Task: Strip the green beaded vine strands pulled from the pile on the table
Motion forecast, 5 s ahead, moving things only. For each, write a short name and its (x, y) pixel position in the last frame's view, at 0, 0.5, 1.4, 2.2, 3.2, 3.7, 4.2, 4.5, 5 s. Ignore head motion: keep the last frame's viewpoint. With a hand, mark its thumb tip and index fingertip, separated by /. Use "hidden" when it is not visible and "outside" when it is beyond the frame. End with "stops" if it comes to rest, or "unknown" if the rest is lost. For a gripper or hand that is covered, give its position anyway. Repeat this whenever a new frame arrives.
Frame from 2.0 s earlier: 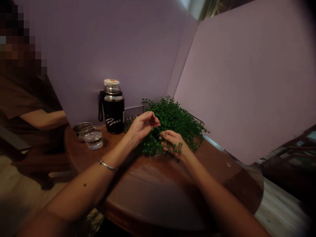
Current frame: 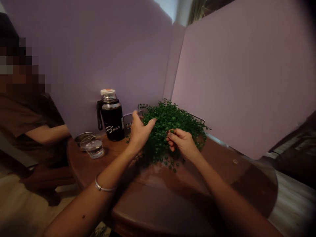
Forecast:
green beaded vine strand: (169, 148) (161, 150) (146, 162) (145, 159) hidden hidden (158, 189) (153, 199) (147, 182)
left hand: (155, 120)/(145, 112) (168, 139)/(165, 141) (139, 147)/(137, 150) unknown
right hand: (168, 133)/(168, 137) (172, 130)/(172, 135) (157, 145)/(160, 152) (147, 155)/(151, 154) (173, 210)/(177, 211) unknown

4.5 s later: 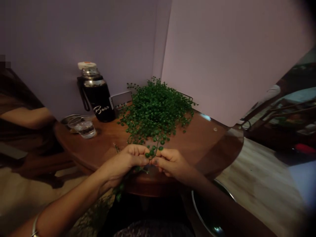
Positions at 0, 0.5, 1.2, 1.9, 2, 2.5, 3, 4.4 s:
green beaded vine strand: (147, 158) (141, 147) (145, 166) (131, 149) (135, 149) (137, 159) (140, 153) (123, 155)
left hand: (154, 163)/(155, 164) (145, 151)/(140, 154) (147, 171)/(141, 175) (133, 150)/(126, 154) (140, 152)/(133, 155) (134, 158)/(128, 164) (141, 157)/(135, 162) (123, 160)/(120, 166)
right hand: (152, 160)/(157, 167) (166, 153)/(165, 154) (162, 172)/(171, 179) (173, 163)/(170, 160) (166, 160)/(164, 156) (164, 163)/(171, 172) (163, 151)/(162, 155) (203, 164)/(203, 170)

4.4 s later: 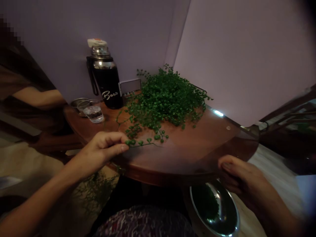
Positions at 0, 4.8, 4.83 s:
green beaded vine strand: (131, 143) (152, 159) (152, 156)
left hand: (131, 148)/(128, 154) (151, 164)/(155, 156) (151, 162)/(154, 154)
right hand: (215, 162)/(214, 168) (200, 160)/(193, 150) (200, 160)/(193, 150)

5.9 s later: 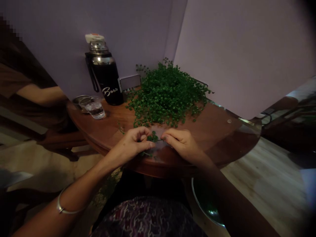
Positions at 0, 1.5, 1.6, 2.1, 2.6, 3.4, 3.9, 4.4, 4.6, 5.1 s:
green beaded vine strand: (152, 138) (154, 143) (151, 142) (150, 142) (140, 141) (153, 140) (157, 139) (154, 137) stops
left hand: (157, 144)/(153, 139) (157, 147)/(151, 150) (155, 147)/(149, 150) (157, 146)/(150, 150) (149, 135)/(144, 137) (155, 135)/(153, 134) (159, 140)/(157, 140) (153, 142)/(150, 142) (152, 145)/(150, 145) (153, 144)/(152, 145)
right hand: (164, 137)/(162, 143) (169, 125)/(173, 131) (172, 124)/(176, 129) (154, 142)/(155, 145) (185, 126)/(186, 129) (156, 134)/(158, 140) (158, 132)/(161, 137) (176, 131)/(178, 129) (175, 121)/(173, 127) (152, 147)/(154, 150)

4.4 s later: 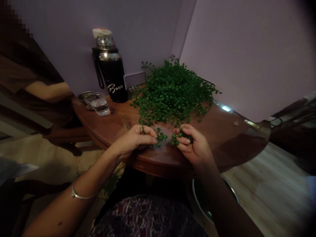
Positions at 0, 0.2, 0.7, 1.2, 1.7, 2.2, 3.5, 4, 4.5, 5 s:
green beaded vine strand: (159, 137) (158, 139) (158, 138) (160, 139) (152, 134) (155, 134) hidden (151, 125) (148, 125) (148, 131)
left hand: (159, 142)/(156, 142) (157, 145)/(155, 144) (159, 144)/(158, 144) (162, 140)/(161, 144) (152, 137)/(149, 140) (154, 136)/(150, 139) unknown
right hand: (182, 131)/(185, 129) (182, 121)/(180, 127) (157, 147)/(159, 150) (162, 136)/(164, 142) (191, 121)/(191, 126) (174, 128)/(173, 132) unknown

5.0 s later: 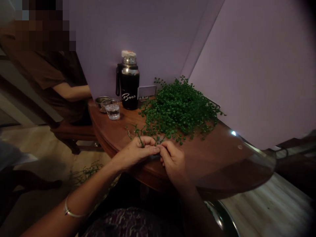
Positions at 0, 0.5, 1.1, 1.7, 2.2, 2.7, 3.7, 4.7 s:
green beaded vine strand: (154, 141) (158, 153) (157, 145) (150, 146) (163, 148) (161, 152) (157, 141) (143, 140)
left hand: (161, 148)/(156, 152) (158, 163)/(155, 165) (168, 149)/(162, 155) (151, 139)/(147, 144) (166, 153)/(156, 160) (162, 155)/(156, 158) (159, 146)/(151, 150) (146, 144)/(143, 147)
right hand: (160, 146)/(159, 151) (166, 161)/(169, 175) (159, 154)/(158, 156) (175, 162)/(174, 174) (176, 146)/(173, 147) (181, 162)/(185, 173) (187, 146)/(181, 145) (246, 183)/(246, 189)

